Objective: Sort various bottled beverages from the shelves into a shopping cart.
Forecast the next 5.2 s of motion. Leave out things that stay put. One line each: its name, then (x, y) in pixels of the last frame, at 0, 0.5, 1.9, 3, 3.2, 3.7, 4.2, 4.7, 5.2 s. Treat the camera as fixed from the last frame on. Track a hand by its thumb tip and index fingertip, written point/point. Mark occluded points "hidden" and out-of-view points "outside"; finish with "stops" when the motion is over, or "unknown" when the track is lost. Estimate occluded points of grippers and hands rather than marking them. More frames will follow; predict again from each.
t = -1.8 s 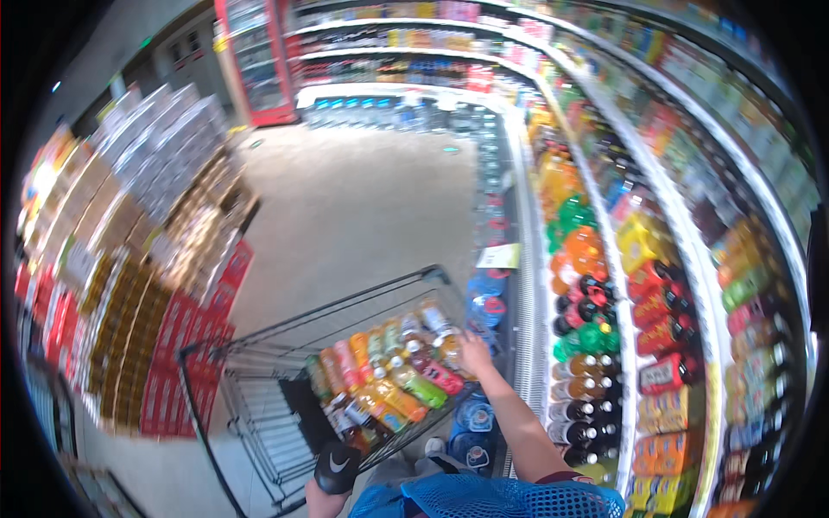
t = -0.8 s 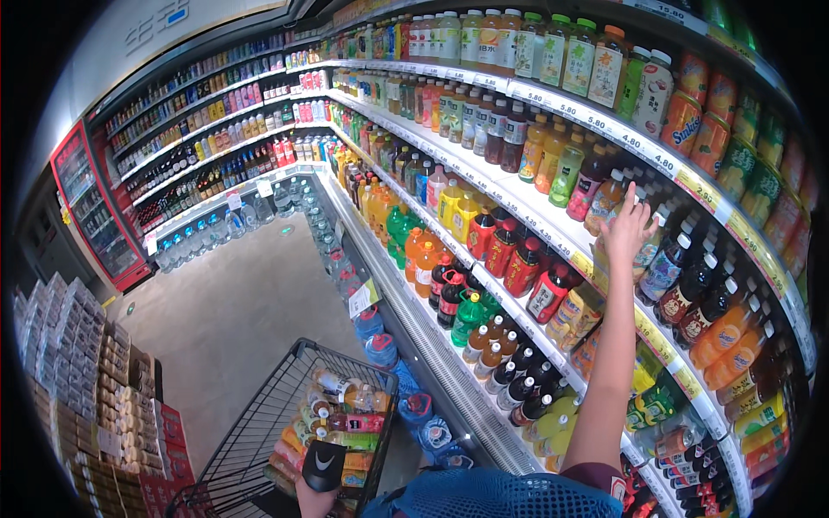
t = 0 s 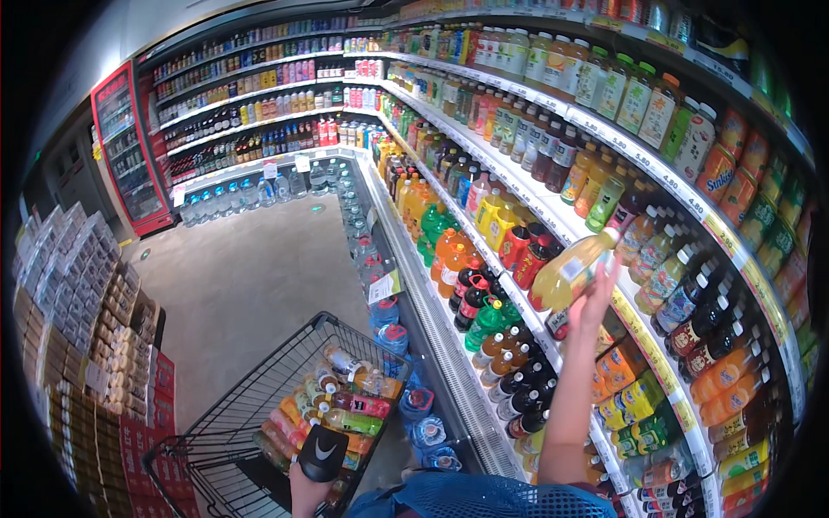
black handheld barcode scanner: (323, 452) (345, 457) outside (342, 447) (339, 451) (337, 464) (289, 479) outside outside
yellow drink bottle with pastel label: (571, 271) (349, 402) (274, 445) stops
yellow-orange drink bottle with pastel label: (662, 281) hidden hidden (660, 282) (649, 278) (552, 299) (308, 421) (299, 424) (282, 433)
left hand: (336, 474)/(324, 457) (355, 480)/(335, 449) outside (350, 471)/(331, 456) (346, 474)/(324, 456) (353, 485)/(339, 464) (318, 499)/(307, 488) outside outside
right hand: (603, 265)/(615, 254) (349, 398)/(338, 367) (276, 456)/(277, 451) (660, 266)/(680, 245) (641, 267)/(661, 257) (594, 275)/(581, 273) (307, 412)/(303, 405) (307, 410)/(308, 414) (295, 452)/(293, 440)

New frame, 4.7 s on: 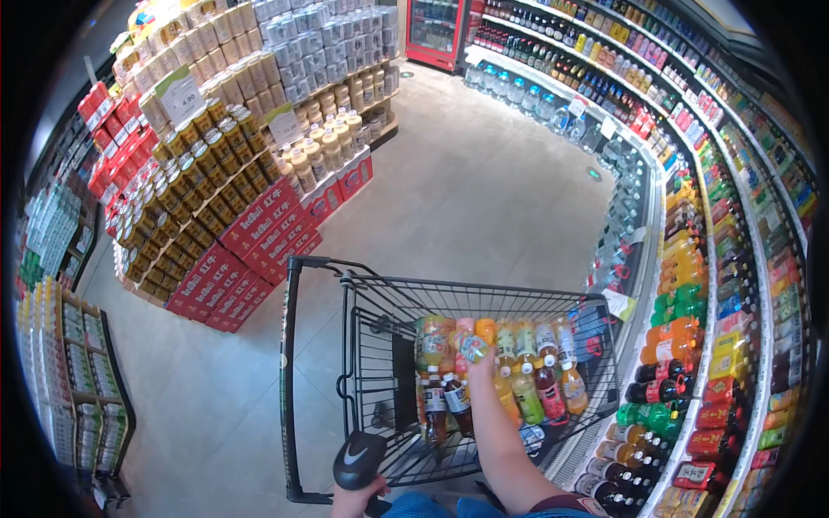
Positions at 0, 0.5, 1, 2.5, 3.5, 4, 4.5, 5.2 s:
black handheld barcode scanner: (359, 460) (385, 446) (472, 414) (578, 496) (378, 454) (342, 440) (308, 401) hidden
black wire shopping cart: (440, 379) (440, 379) (440, 379) (440, 379) (440, 379) (462, 369) (461, 375) (457, 397)
yellow-orange drink bottle with pastel label: (471, 346) (452, 341) stops
drink bottle with blue label: hidden hidden hidden (678, 489) (389, 422) stops
left hand: (382, 484)/(377, 473) (402, 469)/(400, 468) (471, 444)/(472, 426) outside/(575, 495) (391, 480)/(384, 478) (358, 460)/(358, 462) (321, 419)/(317, 426) (397, 471)/(395, 456)
right hand: (491, 343)/(484, 344) (443, 365)/(450, 353) (642, 431)/(653, 427) (685, 490)/(684, 477) (469, 356)/(469, 353) (556, 416)/(561, 424) (505, 455)/(534, 444) (428, 491)/(452, 486)

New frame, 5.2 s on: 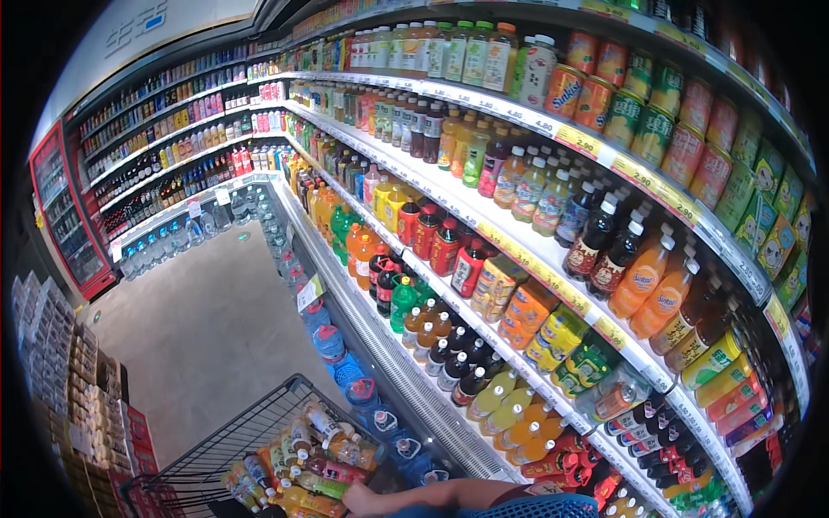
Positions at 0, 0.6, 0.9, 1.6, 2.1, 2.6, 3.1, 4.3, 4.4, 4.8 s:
black wire shopping cart: (266, 464) (288, 500) stops
dark plum drink bottle with white cap: (589, 241) (589, 241) (603, 243) (536, 279) (336, 515) (318, 506) (288, 513) stops
dark plum drink bottle with white cap: (615, 260) (615, 260) (615, 260) (615, 260) (615, 260) (615, 260) (615, 260) (624, 261) (618, 264) (555, 324)
right hand: outside/(357, 504) (574, 211)/(598, 187) (581, 211)/(610, 189) (575, 249)/(568, 238) outside/(328, 479) (327, 481)/(332, 481) outside (612, 234)/(634, 223) (618, 239)/(629, 236) (608, 298)/(597, 301)

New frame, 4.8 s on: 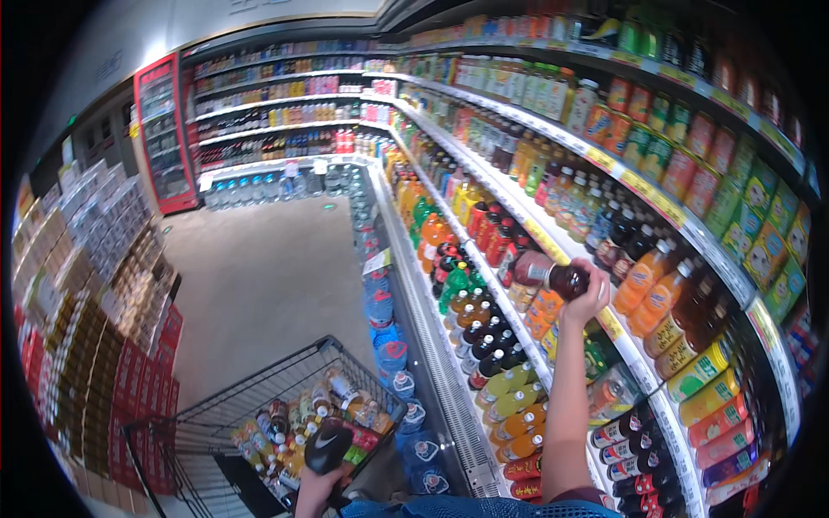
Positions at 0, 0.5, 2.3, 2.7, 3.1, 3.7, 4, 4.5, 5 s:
black handheld barcode scanner: (328, 445) (310, 432) (325, 438) (340, 444) (359, 432) (289, 434) (293, 431) (296, 431) (278, 448)
dark plum drink bottle with white cap: (549, 275) (336, 389) (293, 406) stops
orange Sunkist soda bottle: (641, 278) (641, 278) (634, 279) (616, 288) (474, 342) (350, 375) (334, 391) (335, 394) (338, 397)
left hand: (347, 471)/(339, 457) (330, 450)/(324, 443) (342, 456)/(337, 448) (350, 465)/(345, 459) (372, 457)/(361, 437) (313, 453)/(305, 440) (313, 447)/(305, 440) (310, 448)/(302, 439) (294, 463)/(285, 458)
right hand: (597, 269)/(588, 270) (370, 362)/(367, 364) (636, 264)/(660, 243) (634, 273)/(635, 272) (532, 330)/(502, 319) (385, 358)/(358, 359) (365, 381)/(343, 383) (369, 388)/(348, 389) (361, 389)/(351, 393)

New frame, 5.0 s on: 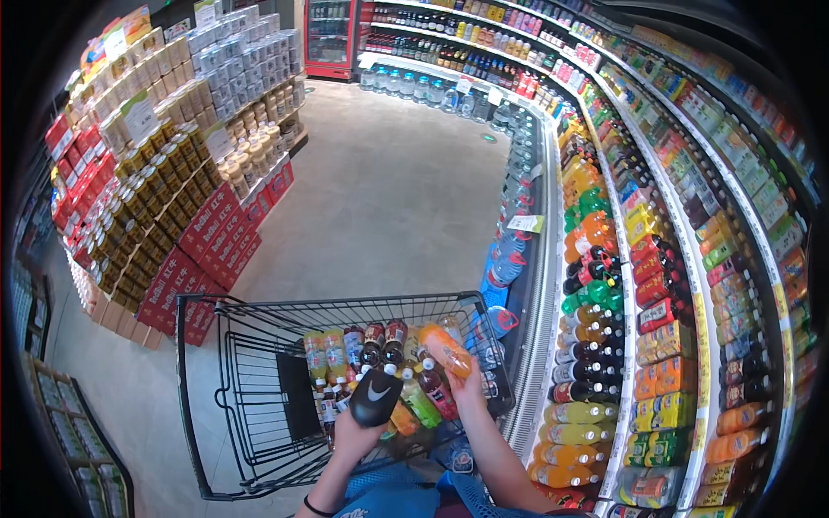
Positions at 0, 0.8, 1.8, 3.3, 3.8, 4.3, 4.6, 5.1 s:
black handheld barcode scanner: (374, 396) (371, 399) (458, 417) (435, 416) (413, 408) (411, 403) (399, 399) (352, 406)
orange Sunkist soda bottle: (446, 351) (425, 338) stops
orange Sunkist soda bottle: (745, 417) (745, 417) (728, 446) (498, 370) (461, 372) (450, 371) (459, 361) (452, 340)
left hand: (386, 420)/(376, 408) (382, 424)/(375, 415) (457, 447)/(446, 419) (444, 447)/(437, 421) (423, 439)/(414, 415) (419, 430)/(411, 411) (409, 427)/(399, 410) (361, 431)/(352, 421)
right hand: (476, 358)/(461, 354) (413, 356)/(427, 343) (748, 429)/(767, 422) (542, 377)/(513, 360) (503, 385)/(475, 370) (491, 387)/(467, 373) (495, 370)/(474, 360) (453, 352)/(456, 347)

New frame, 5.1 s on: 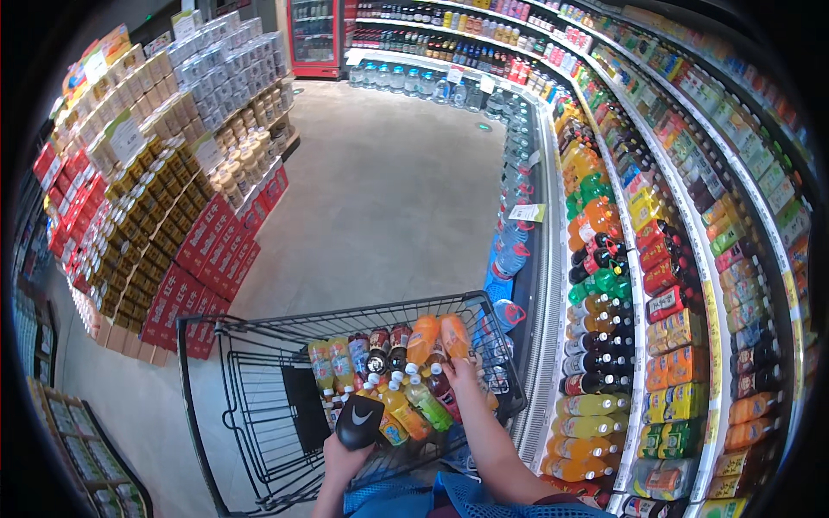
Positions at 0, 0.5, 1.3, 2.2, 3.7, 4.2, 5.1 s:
black handheld barcode scanner: (359, 421) (392, 400) (456, 461) (458, 500) (278, 485) (325, 455) (450, 464)
brown tea bottle with yellow label: (744, 461) (744, 461) (743, 449) (584, 467) (341, 425) hidden hidden
left hand: (370, 445)/(360, 435) (395, 429)/(382, 406) (451, 487)/(447, 462) outside/(453, 505) (299, 501)/(297, 498) (341, 477)/(336, 471) (450, 485)/(446, 479)
right hand: (457, 353)/(460, 348) (535, 388)/(536, 374) (753, 437)/(770, 442) (648, 475)/(652, 433) (337, 433)/(345, 414) (386, 421)/(386, 406) unknown

